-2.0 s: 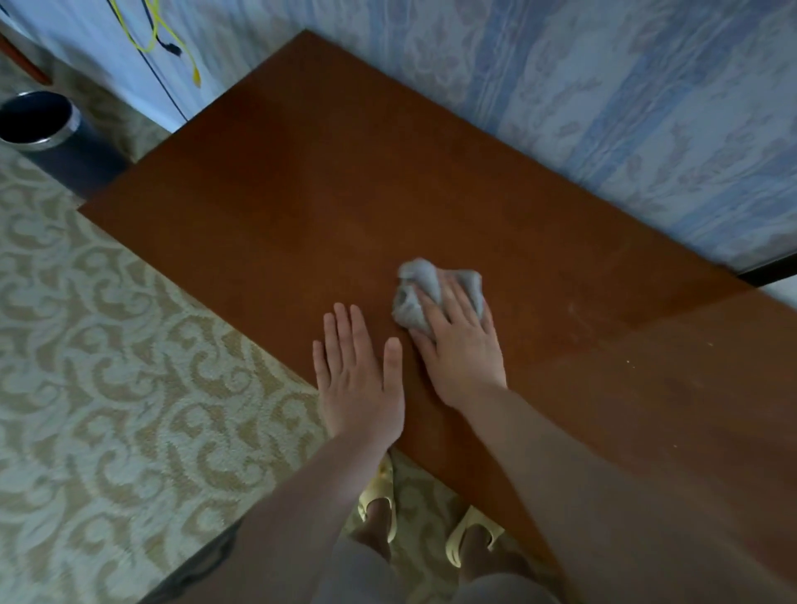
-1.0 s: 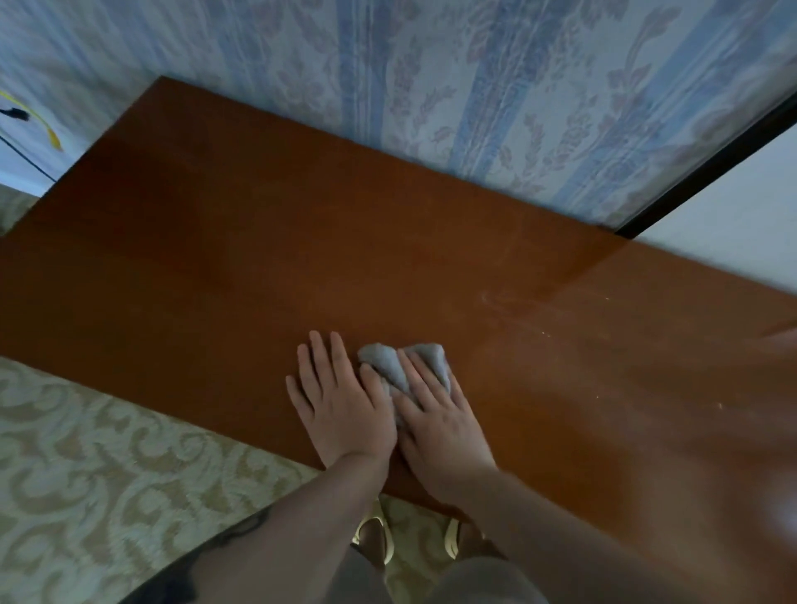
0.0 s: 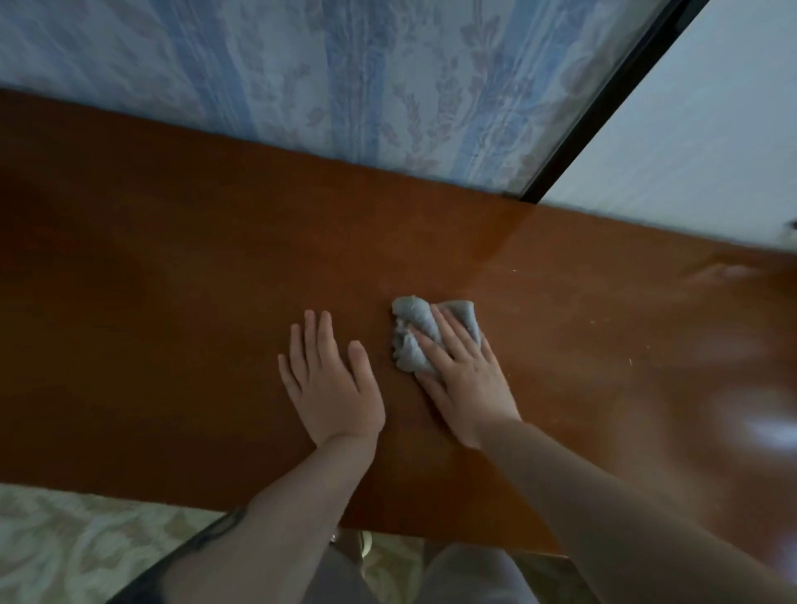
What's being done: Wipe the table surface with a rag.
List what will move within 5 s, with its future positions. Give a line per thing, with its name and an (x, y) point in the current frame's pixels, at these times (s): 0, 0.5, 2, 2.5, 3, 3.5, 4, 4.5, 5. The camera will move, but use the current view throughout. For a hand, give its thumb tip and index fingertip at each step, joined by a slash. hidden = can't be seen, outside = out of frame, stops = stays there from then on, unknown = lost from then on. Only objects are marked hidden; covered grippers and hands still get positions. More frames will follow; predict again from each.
gray cleaning rag: (432, 331) (437, 304) (453, 194) (435, 229) (416, 236) (474, 319) (485, 404) (516, 424) (616, 487)
left hand: (350, 341)/(321, 312) (346, 322)/(321, 301) (368, 261)/(342, 242) (371, 260)/(345, 243) (369, 259)/(348, 241) (406, 308)/(397, 272) (407, 329)/(404, 297) (493, 418)/(492, 382) (492, 420)/(491, 384)
right hand: (417, 366)/(411, 321) (420, 344)/(410, 299) (436, 215)/(440, 180) (414, 254)/(416, 213) (411, 259)/(396, 221) (445, 337)/(462, 299) (441, 404)/(472, 375) (476, 444)/(499, 410) (581, 485)/(610, 461)

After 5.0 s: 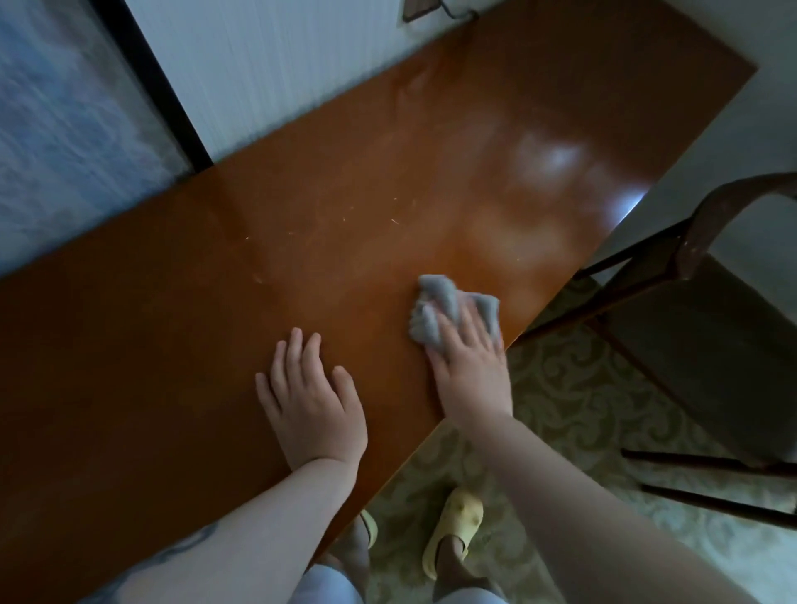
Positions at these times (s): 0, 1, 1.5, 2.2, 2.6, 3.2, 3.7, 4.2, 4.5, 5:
gray cleaning rag: (452, 315) (401, 358) (369, 340) (385, 298) (348, 307) (284, 297) (277, 267) (300, 286) (283, 238) (232, 231)
left hand: (335, 368)/(315, 339) (328, 367)/(313, 338) (329, 363)/(314, 340) (312, 341)/(264, 339) (308, 341)/(258, 338) (305, 331)/(256, 346) (271, 342)/(238, 344) (218, 338)/(172, 338) (216, 335)/(177, 339) (219, 334)/(177, 343)
right hand: (433, 339)/(437, 302) (374, 386)/(376, 338) (366, 384)/(340, 342) (400, 330)/(357, 311) (371, 327)/(327, 317) (307, 315)/(257, 312) (285, 300)/(250, 270) (304, 335)/(266, 302) (282, 278)/(254, 243) (230, 269)/(205, 239)

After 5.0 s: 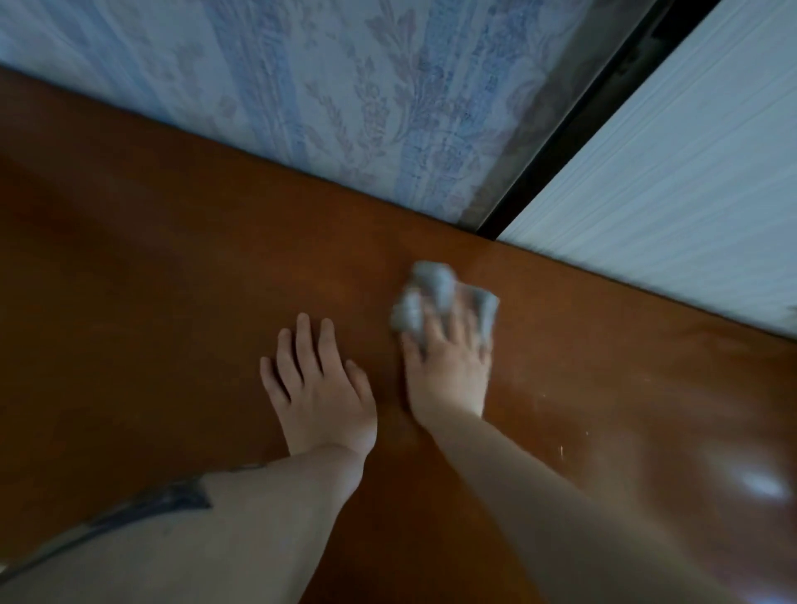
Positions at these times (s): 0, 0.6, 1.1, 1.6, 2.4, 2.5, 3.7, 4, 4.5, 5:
gray cleaning rag: (443, 305) (437, 257) (508, 314) (453, 473) outside (574, 603) outside (685, 602) (605, 562) (549, 499)
left hand: (345, 363)/(320, 327) (346, 363)/(321, 326) (345, 361)/(326, 324) (375, 412)/(367, 366) (449, 513)/(444, 466) (459, 518)/(460, 475) (515, 564)/(515, 514) (520, 560)/(518, 513) (489, 502)/(475, 453) (490, 510)/(472, 455)
right hand: (408, 328)/(421, 286) (420, 288)/(418, 245) (470, 332)/(491, 295) (423, 506)/(430, 447) outside/(579, 598) outside/(553, 568) outside/(623, 601) outside/(672, 563) (563, 587)/(580, 521) (522, 539)/(517, 475)

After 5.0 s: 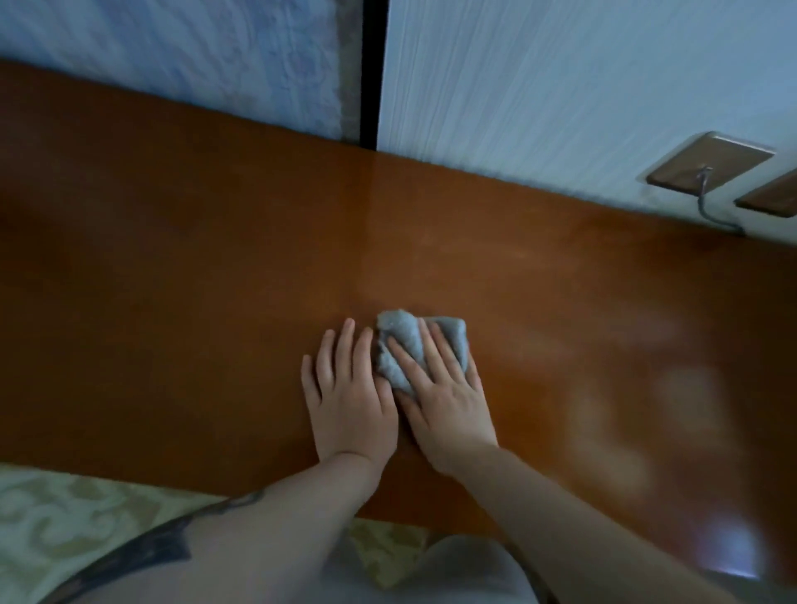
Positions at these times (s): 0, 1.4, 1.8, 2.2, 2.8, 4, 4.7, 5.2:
gray cleaning rag: (421, 350) (389, 233) (385, 197) (385, 267) (532, 309) (606, 438) (593, 447) (601, 399)
left hand: (374, 370)/(363, 333) (351, 318)/(313, 295) (351, 318)/(311, 295) (354, 318)/(315, 295) (360, 321)/(332, 287) (501, 399)/(511, 362) (515, 418)/(514, 381) (517, 414)/(512, 375)
right hand: (398, 386)/(393, 335) (389, 262)/(368, 222) (381, 227)/(362, 188) (375, 303)/(355, 260) (499, 325)/(519, 289) (564, 433)/(598, 411) (554, 458)/(581, 420) (568, 412)/(594, 379)

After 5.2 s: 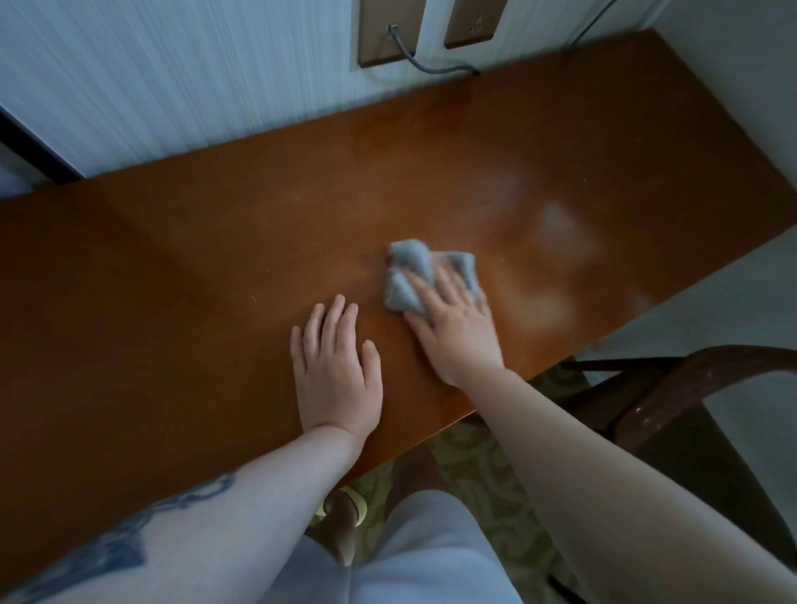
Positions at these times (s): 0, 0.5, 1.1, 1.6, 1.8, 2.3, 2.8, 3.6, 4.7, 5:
gray cleaning rag: (430, 276) (510, 284) (440, 317) (319, 276) (354, 191) (310, 168) (248, 214) (272, 274) (410, 336) (306, 359)
left hand: (365, 336)/(350, 306) (368, 335)/(352, 305) (356, 338)/(334, 300) (270, 291)/(229, 274) (250, 293)/(198, 284) (256, 289)/(206, 286) (259, 291)/(213, 292) (236, 281)/(200, 276) (243, 334)/(231, 300) (243, 340)/(230, 308)
right hand: (412, 305)/(417, 263) (477, 302)/(500, 267) (408, 348)/(419, 301) (321, 318)/(288, 283) (348, 229)/(330, 192) (303, 208)/(286, 170) (256, 247)/(218, 210) (286, 322)/(245, 276) (375, 360)/(394, 320) (291, 404)/(278, 351)

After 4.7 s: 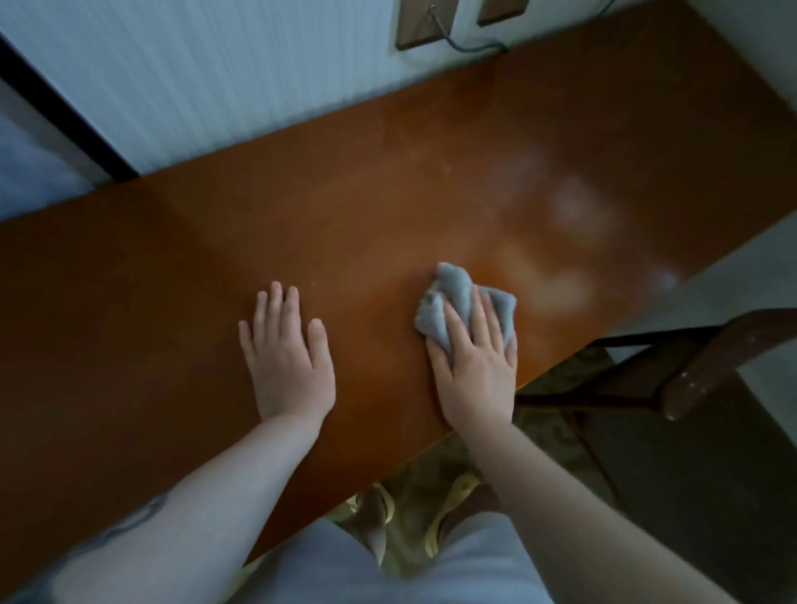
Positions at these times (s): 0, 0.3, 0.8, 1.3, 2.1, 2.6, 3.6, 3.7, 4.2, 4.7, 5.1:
gray cleaning rag: (464, 311) (368, 338) (478, 307) (587, 282) (541, 272) (550, 272) (499, 262) (550, 234) (539, 255) (567, 266) (547, 263)
left hand: (310, 316)/(291, 286) (306, 324)/(289, 295) (327, 332)/(322, 295) (474, 292)/(452, 259) (463, 292)/(446, 264) (469, 292)/(447, 262) (458, 299)/(443, 264) (460, 291)/(446, 259) (474, 283)/(447, 244) (474, 304)/(440, 264) (473, 313)/(435, 276)
right hand: (432, 337)/(446, 298) (358, 381)/(341, 332) (456, 333)/(459, 293) (554, 304)/(570, 265) (522, 303)/(511, 266) (530, 304)/(521, 264) (500, 291)/(475, 255) (532, 269)/(524, 227) (520, 291)/(512, 243) (555, 305)/(526, 260) (536, 297)/(512, 259)

